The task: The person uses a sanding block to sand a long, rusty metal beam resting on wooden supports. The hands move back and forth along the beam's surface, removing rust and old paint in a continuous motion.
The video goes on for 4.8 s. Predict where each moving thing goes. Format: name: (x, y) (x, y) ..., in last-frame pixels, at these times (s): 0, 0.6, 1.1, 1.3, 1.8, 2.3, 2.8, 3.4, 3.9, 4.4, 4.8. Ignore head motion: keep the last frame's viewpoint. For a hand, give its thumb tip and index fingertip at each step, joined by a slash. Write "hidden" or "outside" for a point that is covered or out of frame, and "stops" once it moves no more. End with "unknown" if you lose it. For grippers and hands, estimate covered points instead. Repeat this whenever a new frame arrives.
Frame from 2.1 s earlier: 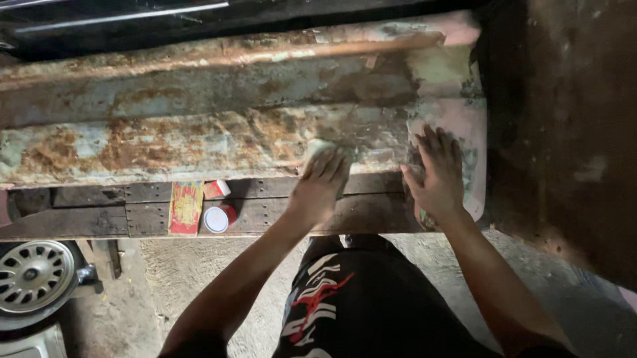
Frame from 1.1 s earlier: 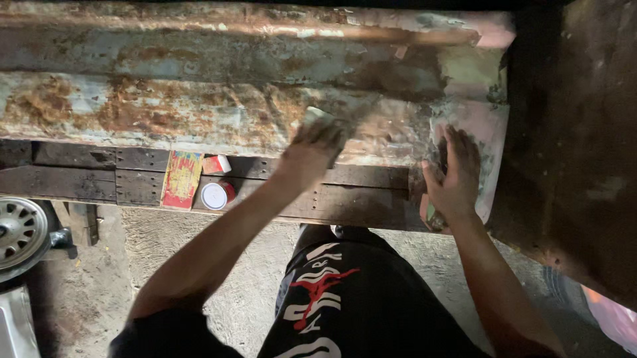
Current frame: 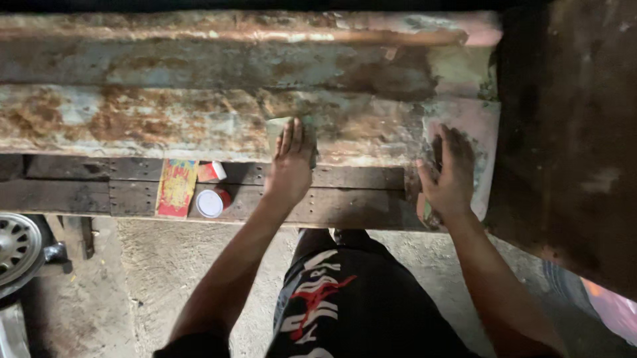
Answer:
grey-green sanding block: (292, 138) (295, 138) (365, 135) (319, 129) (358, 140) (383, 152) (400, 140) (390, 124) (382, 125) (384, 109) (370, 145)
left hand: (308, 152)/(314, 129) (308, 162)/(305, 123) (371, 151)/(377, 127) (322, 149)/(333, 123) (361, 160)/(367, 137) (383, 175)/(389, 154) (401, 160)/(410, 135) (393, 154)/(402, 130) (386, 153)/(395, 127) (386, 138)/(399, 110) (372, 168)/(386, 140)
right hand: (420, 162)/(444, 126) (426, 157)/(448, 120) (435, 141)/(456, 113) (433, 149)/(453, 122) (430, 155)/(448, 125) (428, 158)/(448, 127) (431, 160)/(456, 126) stops

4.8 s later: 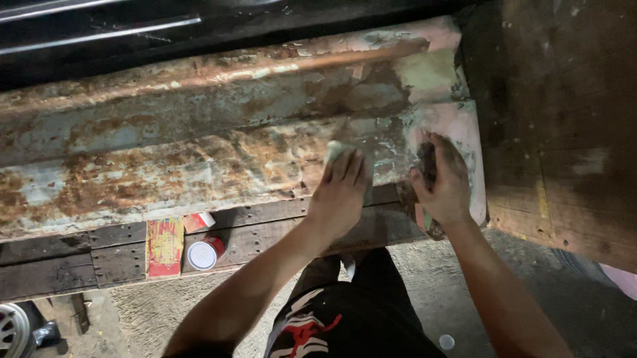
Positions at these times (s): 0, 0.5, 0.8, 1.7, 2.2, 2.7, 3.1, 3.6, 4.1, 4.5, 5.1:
grey-green sanding block: (348, 164) (352, 162) (354, 150) (359, 131) (359, 132) (361, 132) (356, 129) (352, 131) (318, 152) (302, 174) (283, 141)
left hand: (354, 188)/(363, 157) (359, 184)/(366, 153) (359, 176)/(363, 146) (372, 155)/(375, 122) (373, 152)/(375, 121) (373, 155)/(373, 122) (372, 154)/(371, 120) (365, 154)/(363, 125) (322, 178)/(329, 134) (305, 187)/(308, 164) (291, 163)/(298, 134)

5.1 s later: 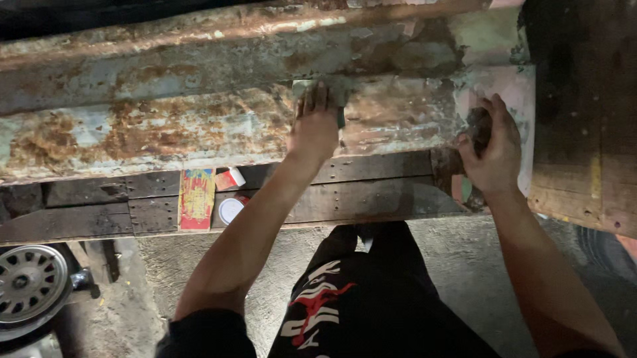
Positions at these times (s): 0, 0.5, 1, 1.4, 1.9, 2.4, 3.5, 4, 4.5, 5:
grey-green sanding block: (318, 101) (334, 121) (340, 146) (345, 130) (344, 137) (341, 133) (325, 151) (330, 158) (335, 149) (352, 103)
left hand: (324, 126)/(334, 96) (342, 143)/(345, 111) (352, 155)/(354, 125) (356, 152)/(355, 123) (355, 162)/(356, 131) (352, 161)/(355, 130) (337, 174)/(343, 139) (338, 187)/(349, 146) (352, 179)/(353, 140) (354, 130)/(365, 105)
right hand: (462, 136)/(498, 95) (463, 135)/(497, 98) (463, 133)/(499, 95) (462, 134)/(491, 98) (452, 142)/(464, 111) (443, 142)/(458, 105) (446, 148)/(461, 111) stops

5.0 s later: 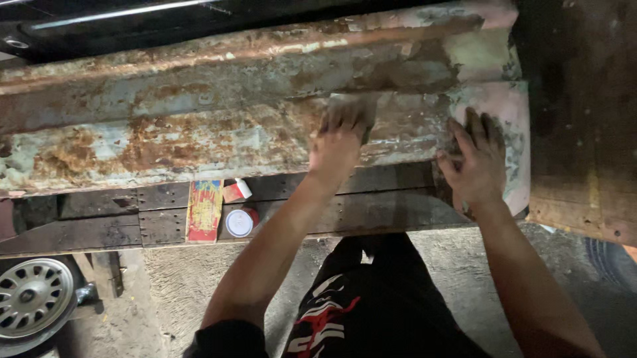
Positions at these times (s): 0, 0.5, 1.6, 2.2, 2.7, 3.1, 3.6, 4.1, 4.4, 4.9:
grey-green sanding block: (350, 114) (383, 133) (363, 149) (331, 142) (365, 144) (400, 145) (297, 152) (295, 147) (366, 141) (387, 141)
left hand: (352, 140)/(363, 116) (379, 160)/(389, 134) (368, 178)/(369, 150) (339, 175)/(346, 134) (377, 160)/(375, 134) (410, 172)/(408, 141) (311, 171)/(304, 141) (307, 159)/(304, 136) (366, 161)/(368, 134) (375, 171)/(391, 139)
right hand: (439, 154)/(450, 123) (439, 153)/(451, 122) (437, 163)/(449, 130) (440, 163)/(453, 130) (445, 157)/(459, 121) (446, 160)/(460, 125) (433, 166)/(446, 131) (428, 163)/(439, 131) (435, 161)/(447, 126) (440, 158)/(458, 121)

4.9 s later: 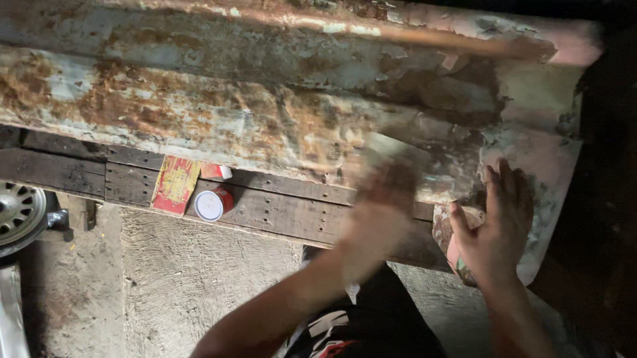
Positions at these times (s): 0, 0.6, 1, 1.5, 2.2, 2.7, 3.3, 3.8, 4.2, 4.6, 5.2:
grey-green sanding block: (394, 166) (420, 185) (403, 176) (413, 153) (403, 168) (412, 157) (434, 159) (432, 160) (427, 153) (397, 147) (435, 158)
left hand: (370, 198)/(400, 165) (425, 217)/(444, 188) (379, 206)/(411, 206) (331, 136)/(348, 119) (315, 136)/(307, 102) stops
right hand: (452, 206)/(490, 168) (454, 207)/(494, 169) (417, 213)/(428, 187) (404, 175)/(397, 149) (385, 197)/(379, 168) (402, 194)/(386, 165) (421, 196)/(400, 174) (409, 197)/(396, 172) (413, 189)/(392, 171) (389, 178)/(371, 161) (419, 191)/(395, 172)

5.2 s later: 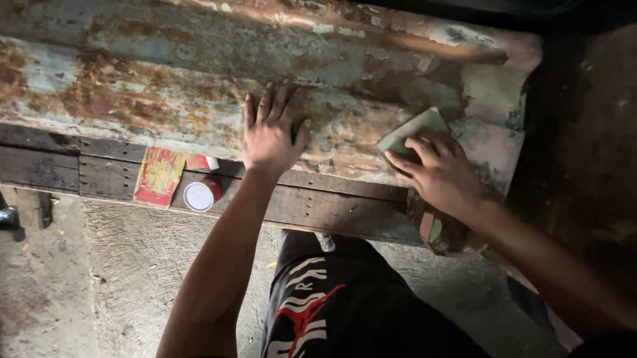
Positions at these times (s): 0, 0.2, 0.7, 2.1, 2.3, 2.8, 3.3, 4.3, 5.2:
grey-green sanding block: (414, 139) (378, 132) (384, 131) (375, 133) (410, 143) (422, 139) (420, 141) (426, 146) (425, 143)
right hand: (401, 169)/(380, 152) (371, 163)/(357, 146) (380, 166)/(363, 148) (372, 170)/(362, 146) (396, 181)/(382, 156) (405, 175)/(391, 156) stops

